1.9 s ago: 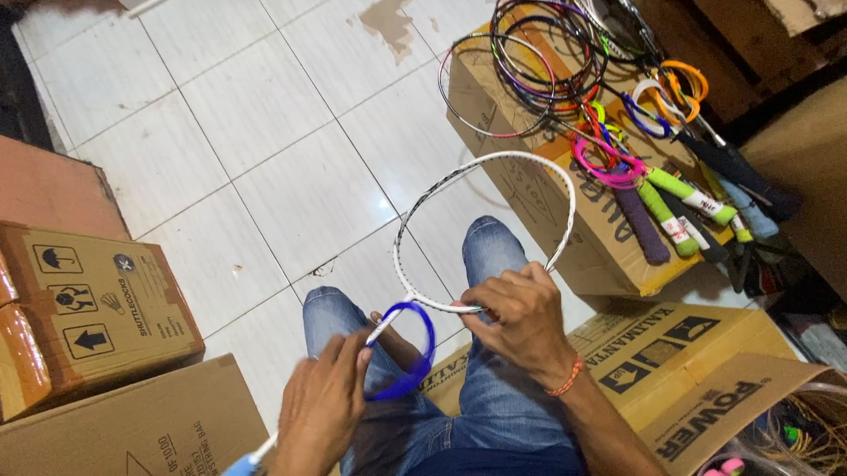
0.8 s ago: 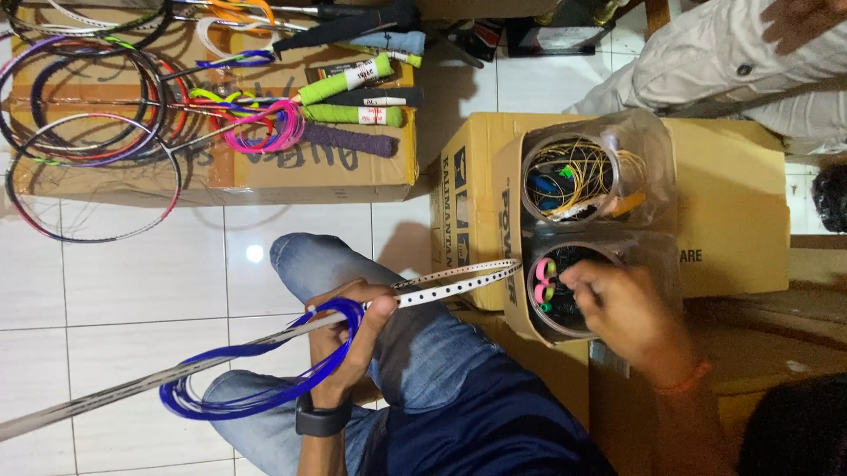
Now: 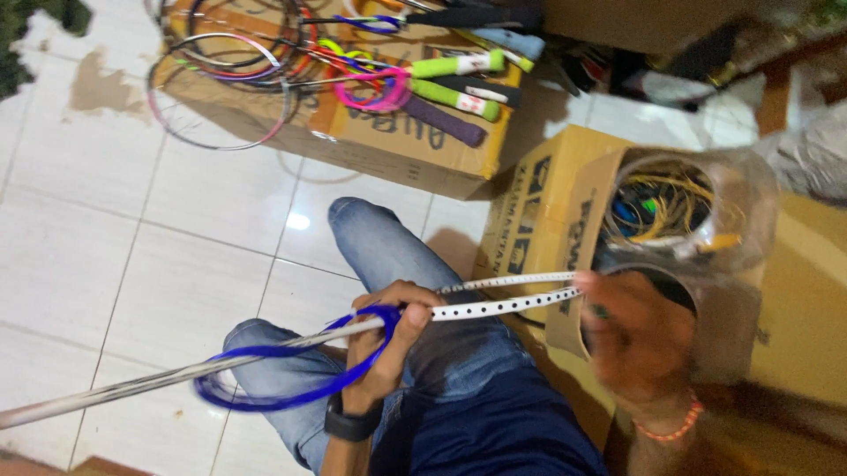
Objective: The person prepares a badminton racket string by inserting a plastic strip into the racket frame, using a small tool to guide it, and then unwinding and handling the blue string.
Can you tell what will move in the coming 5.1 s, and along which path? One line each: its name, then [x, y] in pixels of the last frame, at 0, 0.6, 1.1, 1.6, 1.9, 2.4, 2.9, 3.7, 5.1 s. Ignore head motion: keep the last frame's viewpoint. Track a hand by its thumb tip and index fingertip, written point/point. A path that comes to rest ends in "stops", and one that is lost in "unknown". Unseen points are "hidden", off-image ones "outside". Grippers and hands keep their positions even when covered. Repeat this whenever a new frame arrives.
white badminton racket with blue grip: [404, 316] outside outside outside outside outside outside outside outside
coil of blue string: [296, 361] outside outside outside outside outside outside outside outside
black awl with green cap: [600, 312] [405, 430] [318, 420] [293, 410] [295, 399] [297, 393] [310, 376] [269, 333] [187, 438]
left hand: [421, 306]/[443, 313] outside outside outside outside outside outside outside outside
right hand: [594, 309]/[580, 283] outside/[368, 444] outside/[303, 440] [280, 465]/[286, 435] [283, 453]/[289, 425] [291, 440]/[288, 421] [304, 425]/[310, 402] [287, 342]/[260, 335] [231, 437]/[155, 392]

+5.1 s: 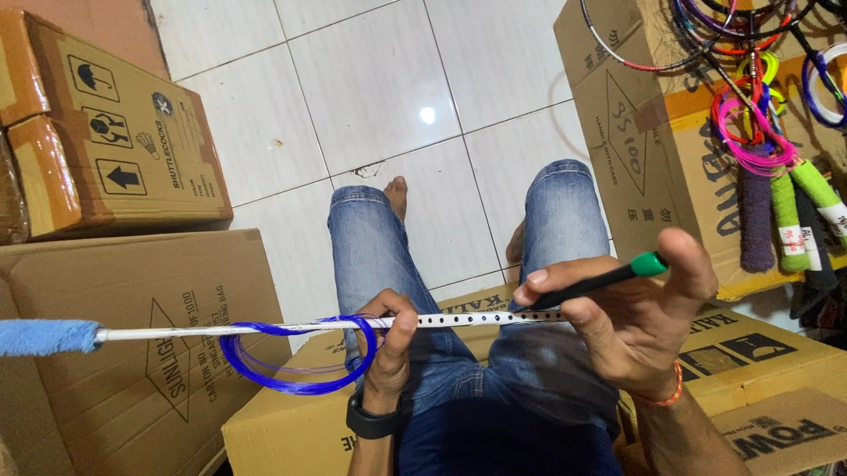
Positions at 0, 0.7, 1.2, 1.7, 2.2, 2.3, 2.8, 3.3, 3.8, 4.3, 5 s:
white badminton racket with blue grip: [390, 323] [394, 318] [398, 316] [403, 310] [406, 307] [407, 307] [405, 307] [406, 305] [407, 306] [406, 299] [410, 298]
coil of blue string: [298, 356] [301, 350] [303, 347] [310, 337] [312, 334] [314, 334] [315, 333] [319, 331] [320, 331] [320, 322] [323, 321]
black awl with green cap: [592, 283] [578, 296] [573, 269] [620, 272] [610, 273] [610, 273] [592, 269] [620, 274] [609, 271] [642, 274] [623, 275]
left hand: [411, 314]/[409, 328] [422, 311]/[415, 323] [422, 304]/[419, 318] [424, 300]/[417, 317] [423, 300]/[417, 316] [425, 299]/[418, 315] [417, 301]/[411, 318] [415, 299]/[412, 318] [417, 300]/[413, 317] [417, 296]/[413, 309] [414, 294]/[411, 310]
right hand: [573, 309]/[673, 238] [548, 324]/[643, 277] [560, 297]/[626, 223] [588, 295]/[714, 236] [575, 295]/[694, 239] [571, 298]/[688, 242] [575, 297]/[654, 227] [580, 294]/[708, 245] [573, 293]/[679, 235] [601, 289]/[740, 240] [581, 291]/[700, 244]

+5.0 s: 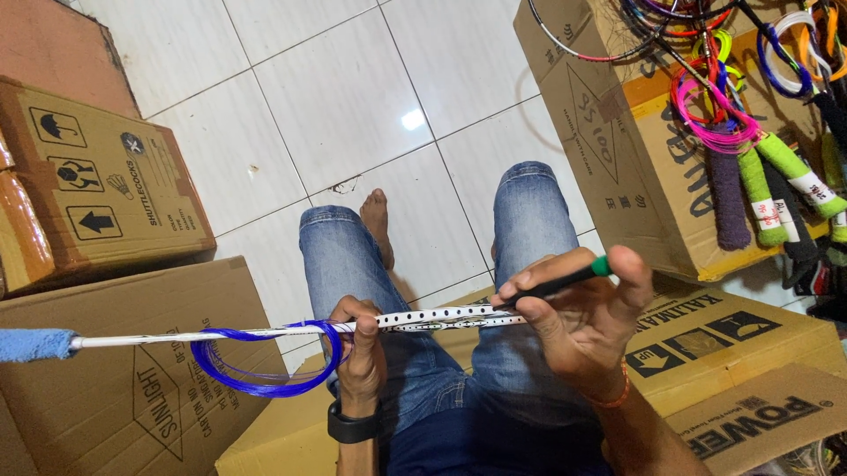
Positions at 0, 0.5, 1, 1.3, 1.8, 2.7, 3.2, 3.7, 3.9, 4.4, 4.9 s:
white badminton racket with blue grip: [357, 325] [354, 326] [352, 327] [346, 323] [346, 322] [343, 322] [350, 323] [318, 344] [328, 337] stops
coil of blue string: [266, 360] [268, 359] [272, 356] [272, 353] [272, 352] [279, 350] [279, 349] [271, 366] [281, 357] stops
black awl with green cap: [556, 284] [568, 288] [541, 282] [569, 275] [549, 285] [539, 285] [513, 282] [475, 282] [489, 275] [493, 279] [479, 277]
left hand: [371, 317]/[373, 332] [365, 318]/[369, 334] [359, 321]/[366, 334] [355, 317]/[362, 333] [353, 317]/[360, 332] [348, 315]/[356, 331] [345, 317]/[358, 325] [432, 342]/[423, 305] [436, 317]/[436, 303] stops
right hand: [523, 302]/[618, 250] [532, 304]/[644, 260] [525, 306]/[592, 245] [538, 290]/[644, 237] [515, 305]/[619, 256] [503, 303]/[596, 260] [504, 304]/[554, 245] [470, 306]/[501, 243] [469, 301]/[522, 240] [471, 302]/[530, 246] [474, 296]/[513, 229]

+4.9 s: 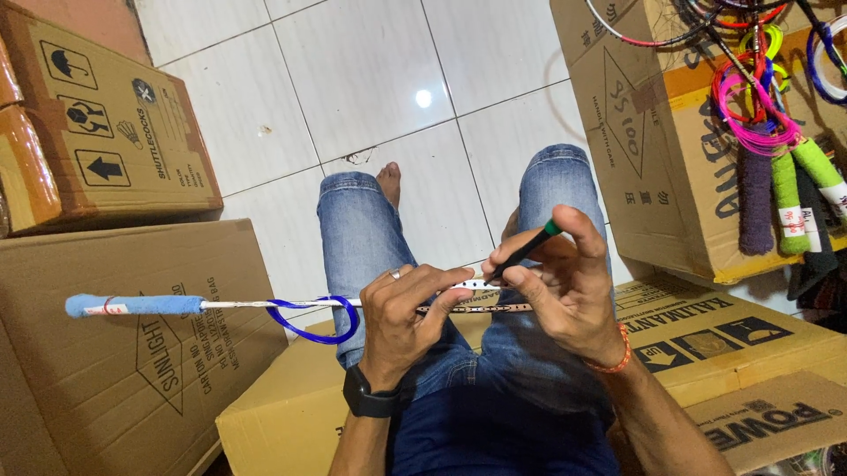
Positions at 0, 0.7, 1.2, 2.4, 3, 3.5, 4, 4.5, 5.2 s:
white badminton racket with blue grip: [360, 301] [359, 299] [359, 300] [363, 300] [369, 290] [368, 287] [373, 292] [376, 285] [375, 284]
coil of blue string: [314, 320] [313, 317] [317, 317] [326, 314] [336, 309] [335, 305] [344, 310] [349, 304] [351, 303]
black awl with green cap: [523, 253] [532, 255] [565, 258] [568, 268] [602, 261] [583, 265] [603, 255] [606, 272] [642, 267]
right hand: [513, 273]/[570, 204] [516, 277]/[581, 210] [528, 275]/[631, 218] [531, 282]/[633, 239] [562, 276]/[674, 234] [539, 279]/[651, 242] [568, 276]/[685, 216] [558, 281]/[683, 255] [598, 274]/[739, 249]

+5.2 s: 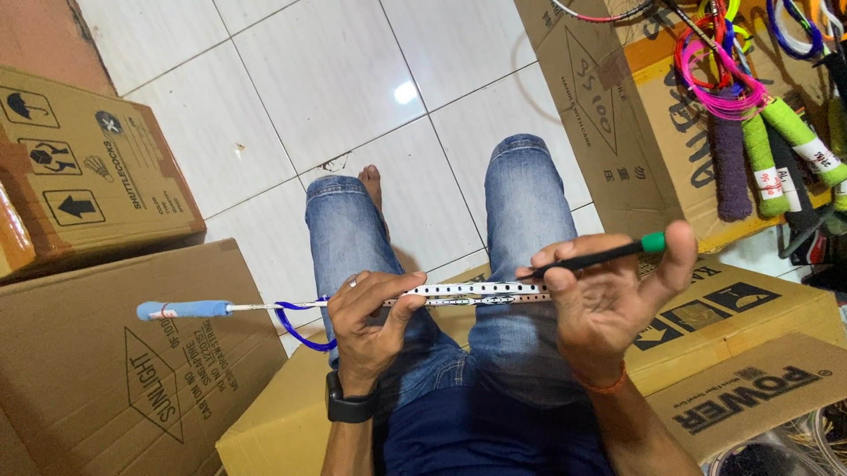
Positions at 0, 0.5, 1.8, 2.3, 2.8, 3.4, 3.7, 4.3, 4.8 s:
white badminton racket with blue grip: [331, 303] [337, 267] [269, 347] [252, 349] [244, 348] [259, 328] [279, 313] [287, 285] [314, 283]
coil of blue string: [307, 325] [302, 289] [274, 347] [261, 350] [255, 346] [245, 342] [258, 335] [239, 289] [275, 306]
black awl with green cap: [596, 258] [587, 218] [511, 249] [493, 260] [462, 278] [475, 256] [444, 318] [525, 269] [566, 262]
left hand: [422, 292]/[422, 282] [465, 273]/[457, 260] [285, 380]/[293, 355] [267, 388]/[282, 356] [305, 406]/[309, 372] [312, 268]/[349, 246] [388, 228]/[416, 245] [337, 326]/[341, 326] [389, 311]/[385, 295]
right hand: [556, 268]/[685, 231] [549, 231]/[678, 183] [478, 281]/[591, 179] [460, 293]/[571, 191] [428, 317]/[531, 204] [444, 297]/[494, 193] [423, 323]/[394, 291] [491, 266]/[484, 269] [526, 265]/[521, 267]

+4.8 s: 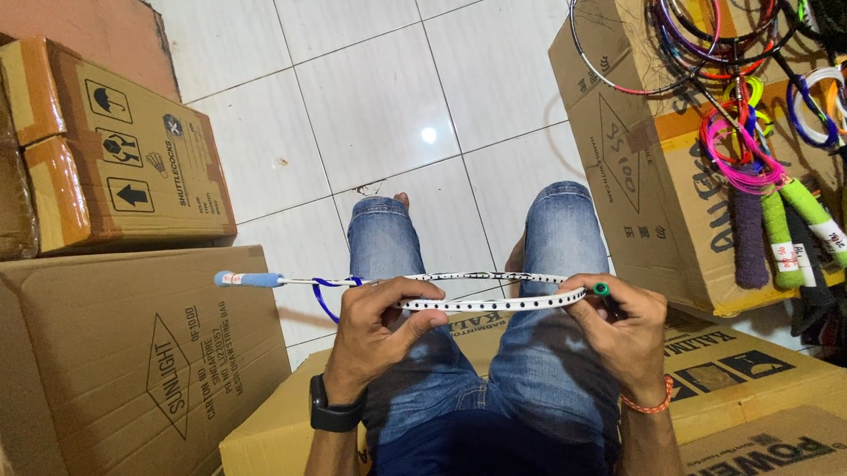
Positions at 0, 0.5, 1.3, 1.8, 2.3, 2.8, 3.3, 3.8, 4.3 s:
white badminton racket with blue grip: [373, 283] [374, 280] [391, 273] [386, 273] [386, 273] [391, 276] [390, 274] stops
coil of blue string: [336, 299] [335, 300] [354, 293] [349, 292] [346, 292] [354, 295] [354, 293] [352, 286] [354, 286]
black awl with green cap: [605, 295] [610, 285] [601, 269] [583, 266] [568, 270] [616, 259] [607, 272] [623, 266] [613, 273]
left hand: [445, 315]/[440, 301] [451, 303]/[457, 283] [476, 276]/[480, 267] stops
right hand: [565, 294]/[562, 294] [573, 289]/[572, 282] [582, 278]/[678, 252] [571, 273]/[644, 254] [553, 281]/[616, 255] [592, 266]/[693, 235] [579, 274]/[689, 261] [591, 265]/[696, 261] [576, 273]/[685, 267]

